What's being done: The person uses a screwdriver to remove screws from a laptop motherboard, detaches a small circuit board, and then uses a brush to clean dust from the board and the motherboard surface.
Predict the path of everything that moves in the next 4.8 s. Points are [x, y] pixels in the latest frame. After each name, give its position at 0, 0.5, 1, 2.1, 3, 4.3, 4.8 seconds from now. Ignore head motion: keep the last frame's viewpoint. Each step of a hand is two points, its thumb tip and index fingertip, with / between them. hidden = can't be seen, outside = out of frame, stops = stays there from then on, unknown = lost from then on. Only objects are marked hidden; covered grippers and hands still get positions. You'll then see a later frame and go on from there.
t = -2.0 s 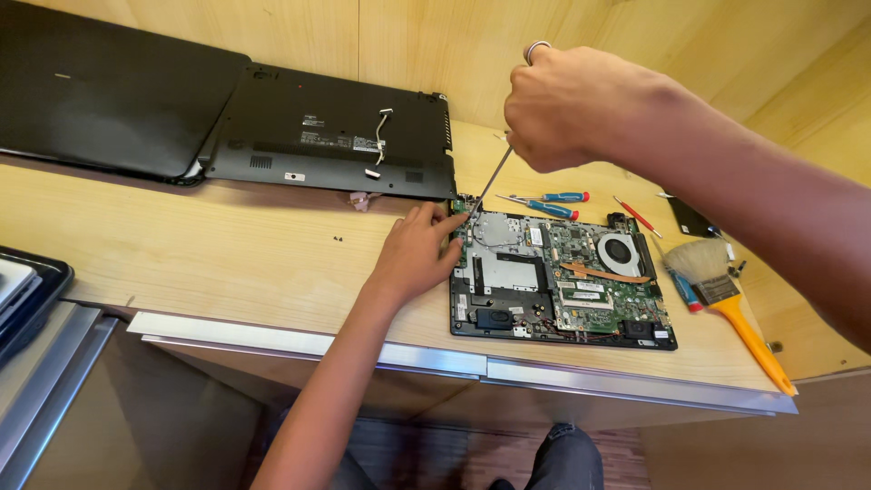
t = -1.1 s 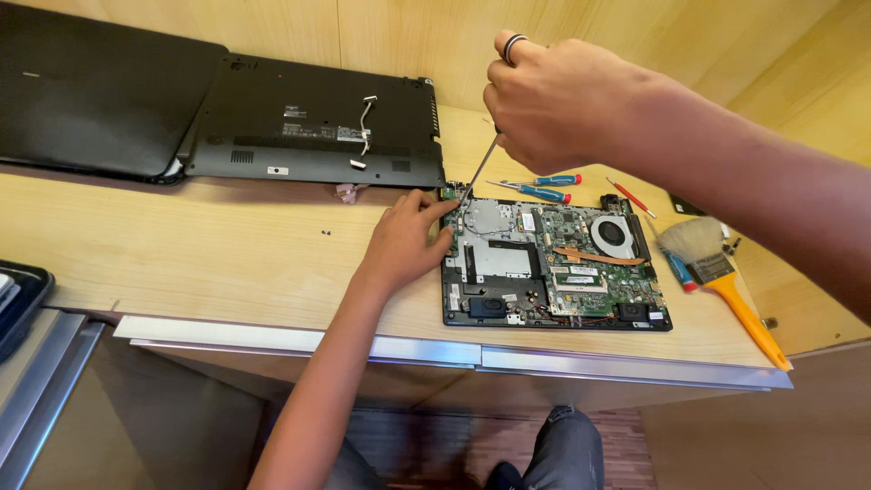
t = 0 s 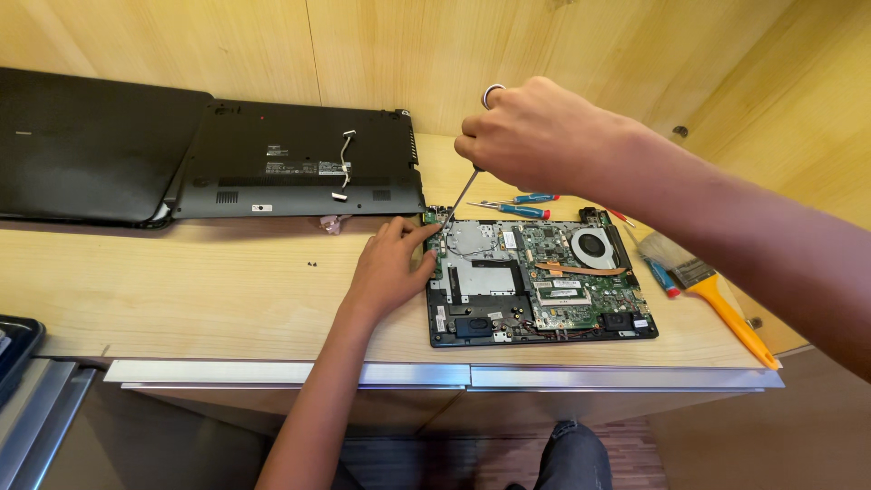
right hand: [494, 143]/[493, 150] [483, 153]/[485, 157] [470, 149]/[529, 151] [490, 139]/[510, 150] [478, 164]/[497, 149] [471, 143]/[494, 136] [473, 147]/[499, 145]

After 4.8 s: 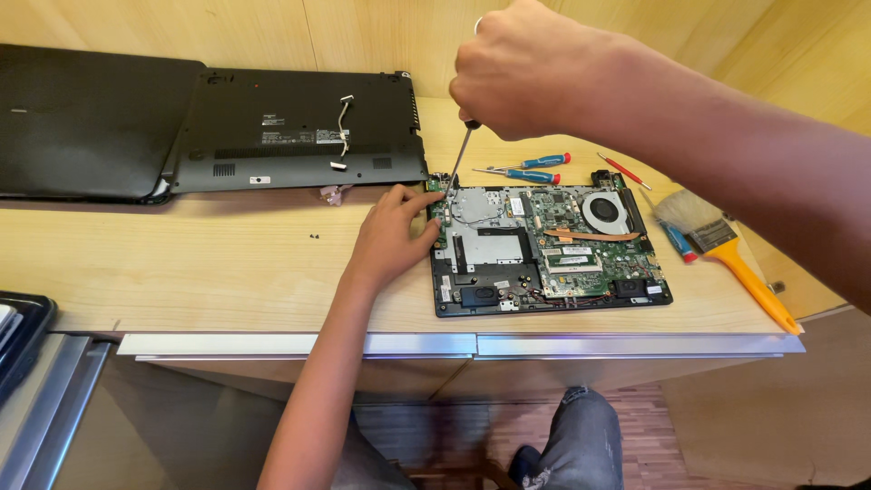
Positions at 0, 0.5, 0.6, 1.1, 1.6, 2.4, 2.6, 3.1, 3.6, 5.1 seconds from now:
long black-handled screwdriver: [468, 133] [467, 134] [465, 134] [466, 138] [465, 143] [464, 151] [456, 153] [453, 163] [466, 143] [463, 161]
left hand: [435, 221]/[441, 195] [436, 222]/[442, 196] [436, 221]/[442, 196] [436, 221]/[442, 196] [436, 221]/[442, 195] [430, 214]/[444, 195] [434, 206]/[444, 191] [437, 205]/[443, 194] [438, 205]/[446, 194] [445, 198]/[446, 196]
right hand: [473, 106]/[501, 103] [466, 111]/[502, 102] [497, 90]/[484, 105] [497, 101]/[475, 105] [483, 98]/[476, 113] [490, 108]/[505, 121] [455, 100]/[472, 108] [436, 115]/[442, 113] [475, 90]/[484, 115] [475, 112]/[474, 123]

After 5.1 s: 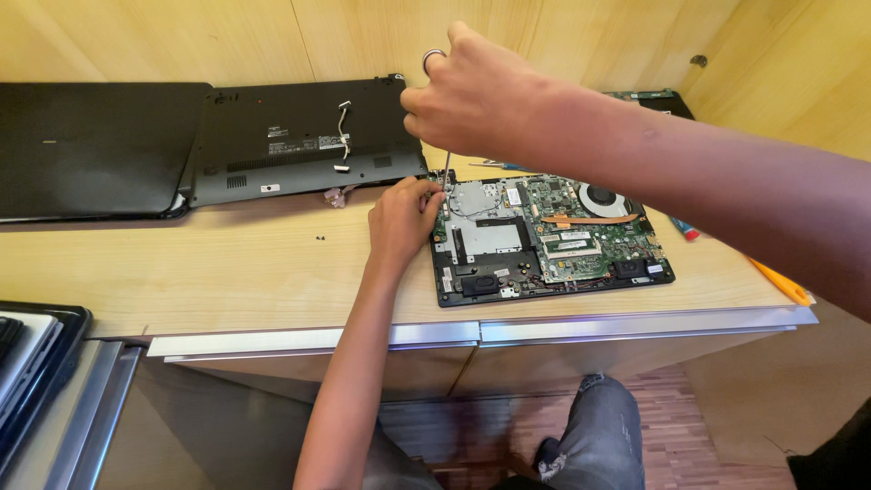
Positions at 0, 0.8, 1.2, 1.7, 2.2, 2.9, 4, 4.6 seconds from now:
long black-handled screwdriver: [448, 158] [449, 163] [443, 173] [538, 162] [552, 184] [552, 183] [560, 175] [571, 181]
left hand: [439, 196]/[440, 194] [436, 198]/[437, 197] [431, 198]/[437, 195] [444, 190]/[438, 193] [444, 190]/[431, 185] [432, 181]/[431, 177] [317, 227]/[323, 224] [448, 243]/[429, 210]
right hand: [455, 110]/[455, 122] [471, 122]/[490, 141] [434, 127]/[443, 139] [597, 156]/[581, 149] [598, 206]/[592, 191] [596, 208]/[596, 187] [594, 198]/[600, 184] [604, 206]/[610, 191]

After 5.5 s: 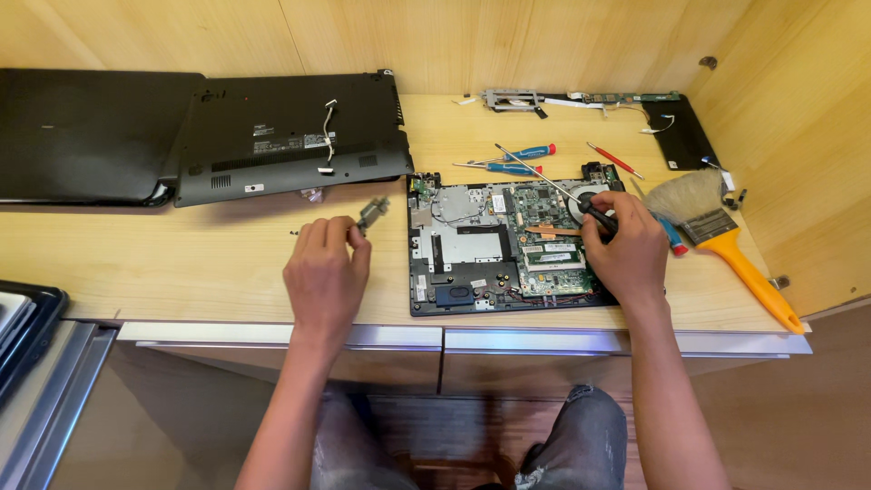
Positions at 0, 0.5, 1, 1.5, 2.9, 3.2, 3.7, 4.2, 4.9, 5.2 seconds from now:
long black-handled screwdriver: [561, 189] [558, 195] [561, 199] [565, 203] [571, 222] stops
wide orange-handled brush: [723, 242] [723, 242] [723, 242] [723, 242] [719, 236] [759, 222] [522, 272] [558, 276] [559, 279] [562, 259]
long narrow green circuit board: [372, 214] [379, 240] hidden hidden [371, 249] stops
small circuit board with metal port: [419, 186] [419, 186] [419, 186] hidden [324, 225] [368, 251] [440, 259] [442, 245] [446, 252] [447, 257]
left hand: [349, 234]/[351, 234] [361, 271]/[355, 274] [403, 219]/[394, 208] [416, 204]/[404, 194] [305, 230]/[311, 228] [349, 264]/[349, 251] [433, 268]/[436, 255] stops
right hand: [592, 217]/[595, 203] [590, 219]/[595, 205] [591, 218]/[596, 207] [591, 220]/[595, 206] [741, 275]/[758, 264] [768, 279]/[768, 257] [542, 312]/[551, 310] [580, 316]/[596, 324] [581, 320]/[587, 321] [588, 299]/[586, 296]

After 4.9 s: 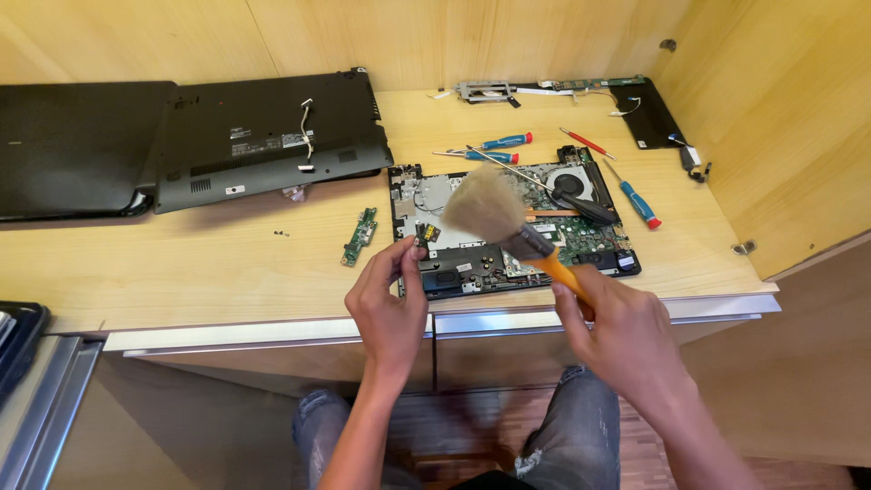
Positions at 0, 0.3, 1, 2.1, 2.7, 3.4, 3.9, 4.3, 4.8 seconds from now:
wide orange-handled brush: [536, 255] [537, 236] [508, 266] [547, 265] [524, 242] [538, 252] [499, 303] [526, 296] [505, 303]
small circuit board with metal port: [426, 234] [428, 241] [418, 249] [436, 251] [488, 292] [473, 283] [437, 267] [412, 255] [422, 262]
left hand: [407, 249]/[413, 239] [408, 254]/[413, 243] [408, 257]/[411, 247] [414, 261]/[419, 252] [467, 286]/[482, 283] [470, 297]/[470, 276] [408, 285]/[415, 266] [404, 273]/[407, 255] [416, 279]/[421, 263]
right hand: [560, 291]/[565, 292] [565, 271]/[563, 269] [536, 303]/[536, 290] [558, 298]/[556, 290] [495, 306]/[508, 294] [482, 294]/[506, 296] [518, 334]/[514, 345] [544, 327]/[538, 321] [530, 338]/[531, 332]

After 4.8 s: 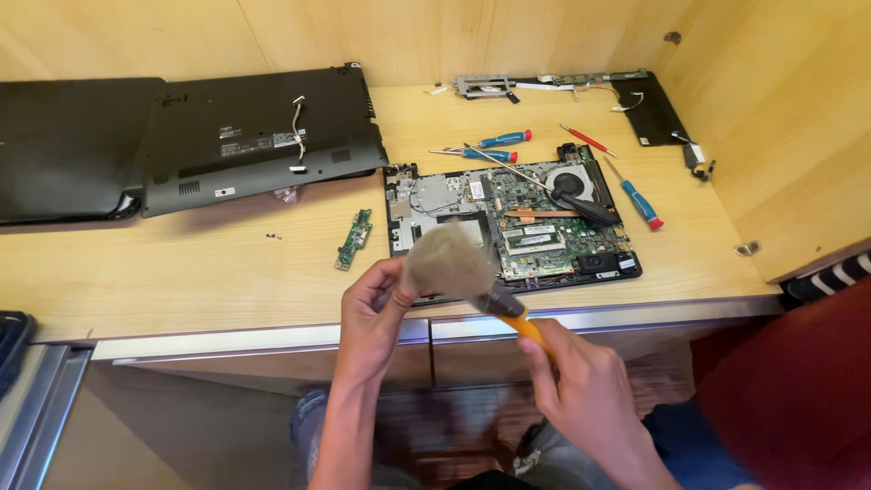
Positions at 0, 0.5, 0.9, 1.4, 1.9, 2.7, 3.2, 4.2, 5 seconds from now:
wide orange-handled brush: [506, 309] [552, 281] [546, 293] [556, 319] [559, 289] [600, 272] [607, 265] [516, 304] [513, 266]
long narrow green circuit board: [354, 238] [354, 238] [354, 238] [354, 238] [354, 238] [354, 238] [354, 238] [415, 276] [415, 251]
small circuit board with metal port: [416, 268] [430, 276] [429, 284] [432, 292] [435, 299] [190, 263] [186, 265] [177, 268] [177, 268]
left hand: [415, 284]/[420, 266] [429, 289]/[430, 273] [432, 296]/[419, 281] [439, 305]/[425, 298] [444, 312]/[428, 308] [211, 274]/[190, 269] [199, 277]/[193, 263] [418, 293]/[415, 302] [399, 276]/[414, 290]
right hand: [531, 345]/[533, 339] [573, 318]/[574, 319] [572, 333]/[574, 326] [577, 356]/[572, 337] [584, 324]/[591, 321] [610, 300]/[602, 306] [611, 288]/[601, 299] [531, 334]/[526, 320] [532, 299]/[538, 275]

